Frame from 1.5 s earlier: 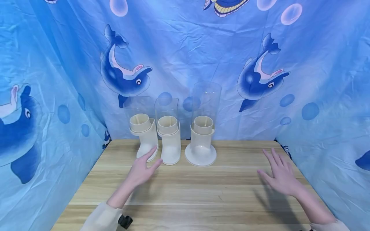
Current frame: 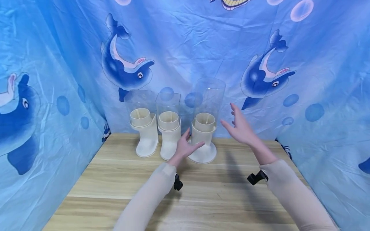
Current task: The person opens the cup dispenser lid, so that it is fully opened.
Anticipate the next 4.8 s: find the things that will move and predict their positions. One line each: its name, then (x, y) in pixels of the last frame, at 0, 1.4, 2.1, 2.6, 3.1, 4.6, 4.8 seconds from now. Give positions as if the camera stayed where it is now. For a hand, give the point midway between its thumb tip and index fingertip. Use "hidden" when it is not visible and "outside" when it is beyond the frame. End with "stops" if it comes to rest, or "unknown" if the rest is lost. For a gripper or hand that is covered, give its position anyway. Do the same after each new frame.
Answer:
white cup dispenser stand with round base: (202, 138) (202, 138) (204, 144) (205, 152) (203, 158) (204, 176) (204, 177)
clear cylindrical dispenser lid: (209, 102) (209, 102) (213, 103) (216, 108) (217, 111) (213, 130) (213, 131)
left hand: (193, 135) (199, 126) (202, 129) (202, 137) (199, 143) (196, 161) (196, 163)
right hand: (224, 110) (208, 105) (211, 107) (214, 114) (215, 119) (214, 138) (213, 140)

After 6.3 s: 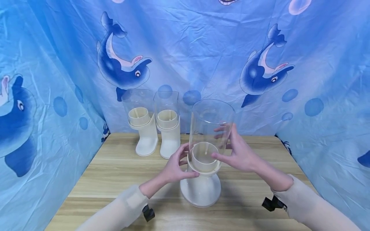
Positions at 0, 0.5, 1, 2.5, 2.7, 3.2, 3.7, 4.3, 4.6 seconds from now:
left hand: (193, 159) (193, 161) (191, 159) (193, 150) stops
right hand: (213, 141) (213, 141) (215, 142) (218, 133) (219, 132) stops

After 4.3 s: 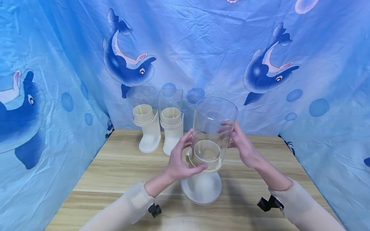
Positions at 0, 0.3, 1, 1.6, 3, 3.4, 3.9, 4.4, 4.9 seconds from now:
clear cylindrical dispenser lid: (213, 128) (212, 128) (212, 128) (212, 127) (212, 130) (214, 129) (235, 123) (257, 119) (255, 120)
left hand: (196, 148) (195, 149) (195, 149) (196, 150) (198, 152) (198, 154) (200, 153) (210, 151) (211, 154)
right hand: (223, 127) (224, 128) (224, 129) (223, 130) (216, 120) (217, 116) (241, 111) (269, 102) (261, 105)

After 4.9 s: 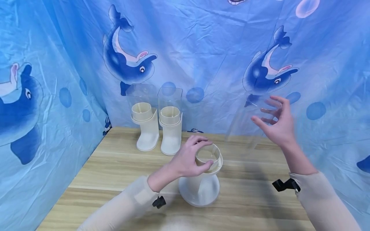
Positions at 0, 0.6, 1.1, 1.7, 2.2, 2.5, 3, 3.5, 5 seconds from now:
clear cylindrical dispenser lid: (254, 121) (248, 123) (243, 128) (240, 133) (240, 135) stops
right hand: (260, 106) (251, 110) (244, 114) (241, 121) (242, 123) (238, 119) (234, 121) stops

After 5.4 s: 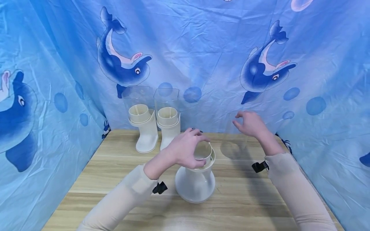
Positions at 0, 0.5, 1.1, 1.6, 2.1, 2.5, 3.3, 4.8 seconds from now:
white cup dispenser stand with round base: (197, 171) (200, 159) (201, 138) (202, 135) stops
white oval-base cup dispenser with clear cover: (168, 124) (168, 124) (168, 124) (168, 124) (168, 124) (168, 124) (169, 124) (191, 148)
left hand: (205, 153) (208, 141) (207, 120) (207, 117) (203, 113) (162, 104) (157, 109) (181, 135)
right hand: (233, 119) (233, 119) (233, 120) (233, 120) (232, 119) (222, 105) (167, 99) (198, 127)

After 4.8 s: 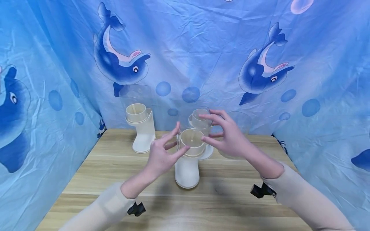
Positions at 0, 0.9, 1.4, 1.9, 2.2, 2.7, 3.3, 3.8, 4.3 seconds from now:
white oval-base cup dispenser with clear cover: (190, 149) (200, 159) stops
left hand: (180, 136) (188, 148) (189, 142) (189, 140) (190, 142) (191, 142) (192, 145) (194, 147) (193, 148)
right hand: (198, 127) (209, 140) (210, 139) (213, 133) (212, 131) (215, 128) stops

